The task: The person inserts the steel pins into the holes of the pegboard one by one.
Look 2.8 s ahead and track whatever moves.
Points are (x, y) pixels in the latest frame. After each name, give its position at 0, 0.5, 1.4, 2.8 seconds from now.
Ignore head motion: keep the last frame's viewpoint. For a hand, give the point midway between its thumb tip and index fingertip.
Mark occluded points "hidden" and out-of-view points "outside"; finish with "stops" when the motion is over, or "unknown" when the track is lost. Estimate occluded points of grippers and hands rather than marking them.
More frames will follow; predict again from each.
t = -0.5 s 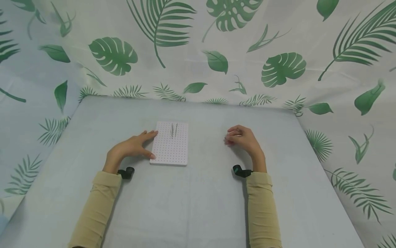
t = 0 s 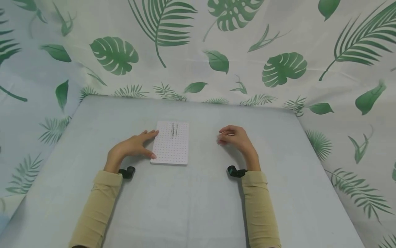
thin steel pin: (218, 138) (210, 137) (193, 135) (177, 135)
right hand: (226, 135) (219, 133) (202, 131) (186, 133)

